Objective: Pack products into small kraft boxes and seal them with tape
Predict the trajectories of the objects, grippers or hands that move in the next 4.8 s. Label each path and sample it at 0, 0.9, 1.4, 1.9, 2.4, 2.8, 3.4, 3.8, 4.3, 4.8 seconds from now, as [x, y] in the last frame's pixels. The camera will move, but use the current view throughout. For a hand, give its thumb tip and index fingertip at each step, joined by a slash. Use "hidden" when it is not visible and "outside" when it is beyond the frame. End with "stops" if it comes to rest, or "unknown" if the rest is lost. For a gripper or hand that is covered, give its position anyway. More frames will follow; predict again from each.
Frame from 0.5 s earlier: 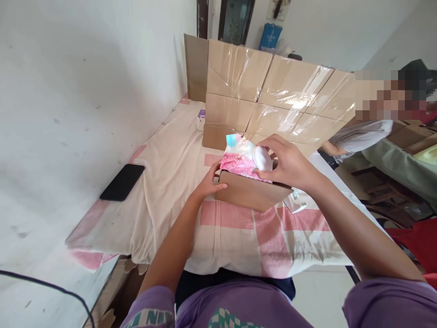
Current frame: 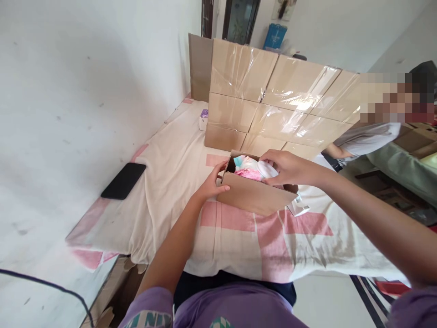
pink wet wipes pack: [253, 169] [246, 179] [248, 177] [260, 179] hidden hidden hidden hidden hidden hidden
small kraft box: [257, 190] [257, 180] [258, 176] [258, 179] [257, 181] [256, 185] [264, 183] [260, 187] stops
left hand: [231, 189]/[227, 161] [232, 190]/[228, 162] [236, 194]/[228, 161] [236, 192]/[240, 167] [232, 180]/[227, 158] [231, 182]/[231, 176] [252, 196]/[260, 184] [261, 202]/[261, 184] stops
right hand: [264, 181]/[261, 168] [256, 181]/[266, 188] [252, 183]/[263, 182] [293, 191]/[274, 182] [283, 190]/[292, 172] [285, 192]/[281, 180] [292, 189]/[282, 185] [317, 193]/[307, 188] [304, 205]/[309, 209] [305, 206]/[308, 204]

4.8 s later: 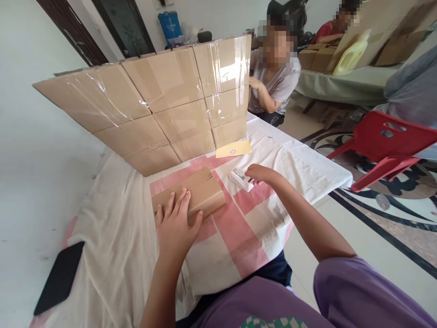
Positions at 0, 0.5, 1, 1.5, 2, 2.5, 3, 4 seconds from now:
right hand: [246, 179]/[247, 176] [251, 178]/[254, 181] [255, 179]/[257, 183] [256, 182]/[257, 185] [253, 182]/[257, 187] [249, 181]/[257, 187] [252, 178]/[259, 184] [253, 186]/[257, 189]

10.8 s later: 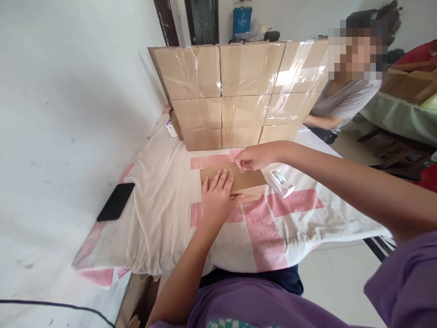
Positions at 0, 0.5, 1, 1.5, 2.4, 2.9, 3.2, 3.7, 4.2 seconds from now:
small kraft box: [234, 183] [233, 179] [234, 180] [234, 179] [234, 179] [233, 174] [234, 170] [236, 175] [238, 175]
left hand: [239, 190]/[233, 176] [240, 189]/[233, 174] [238, 190]/[236, 177] [238, 191]/[234, 178] [238, 190]/[237, 179] [239, 185]/[244, 174] [235, 186]/[236, 164] [227, 184]/[229, 165] [222, 176]/[225, 165]
right hand: [251, 171]/[245, 172] [249, 169]/[247, 170] [242, 173]/[244, 169] [244, 175]/[245, 170] [236, 171]/[237, 162] [286, 150]/[284, 153] [275, 156]/[275, 155] [275, 153]/[277, 154] [268, 159]/[273, 157]

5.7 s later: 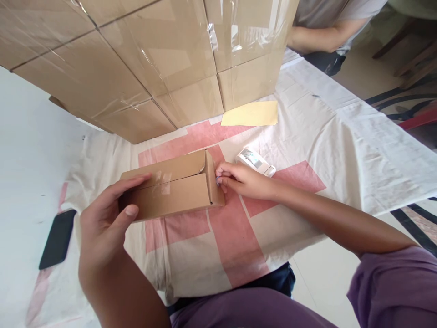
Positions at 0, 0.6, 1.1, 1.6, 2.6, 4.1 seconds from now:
small kraft box: [172, 185] [172, 184] [172, 185] [161, 197] [178, 115] [310, 54]
strip of clear tape: [165, 183] [164, 183] [163, 184] [154, 191] [167, 93] hidden
small round sticker: [218, 181] [219, 181] [218, 181] [211, 202] hidden hidden
left hand: [141, 200]/[142, 180] [144, 201]/[144, 181] [150, 202]/[150, 181] [217, 211]/[184, 204] unknown
right hand: [220, 181]/[223, 182] [217, 181]/[223, 182] [217, 181]/[211, 161] [209, 201]/[208, 181] [267, 157]/[269, 113] [316, 109]/[318, 113]

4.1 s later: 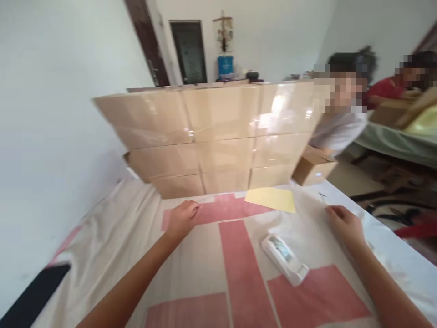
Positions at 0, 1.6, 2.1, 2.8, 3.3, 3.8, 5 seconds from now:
small kraft box: hidden hidden hidden outside outside [121, 318] [159, 305]
purple tissue pack: hidden hidden hidden [109, 204] [166, 270] [159, 314] [162, 274]
right hand: [326, 208]/[327, 211] outside outside [172, 269]/[176, 221] [166, 265]/[189, 221] [155, 276]/[185, 246] [182, 252]/[191, 252]

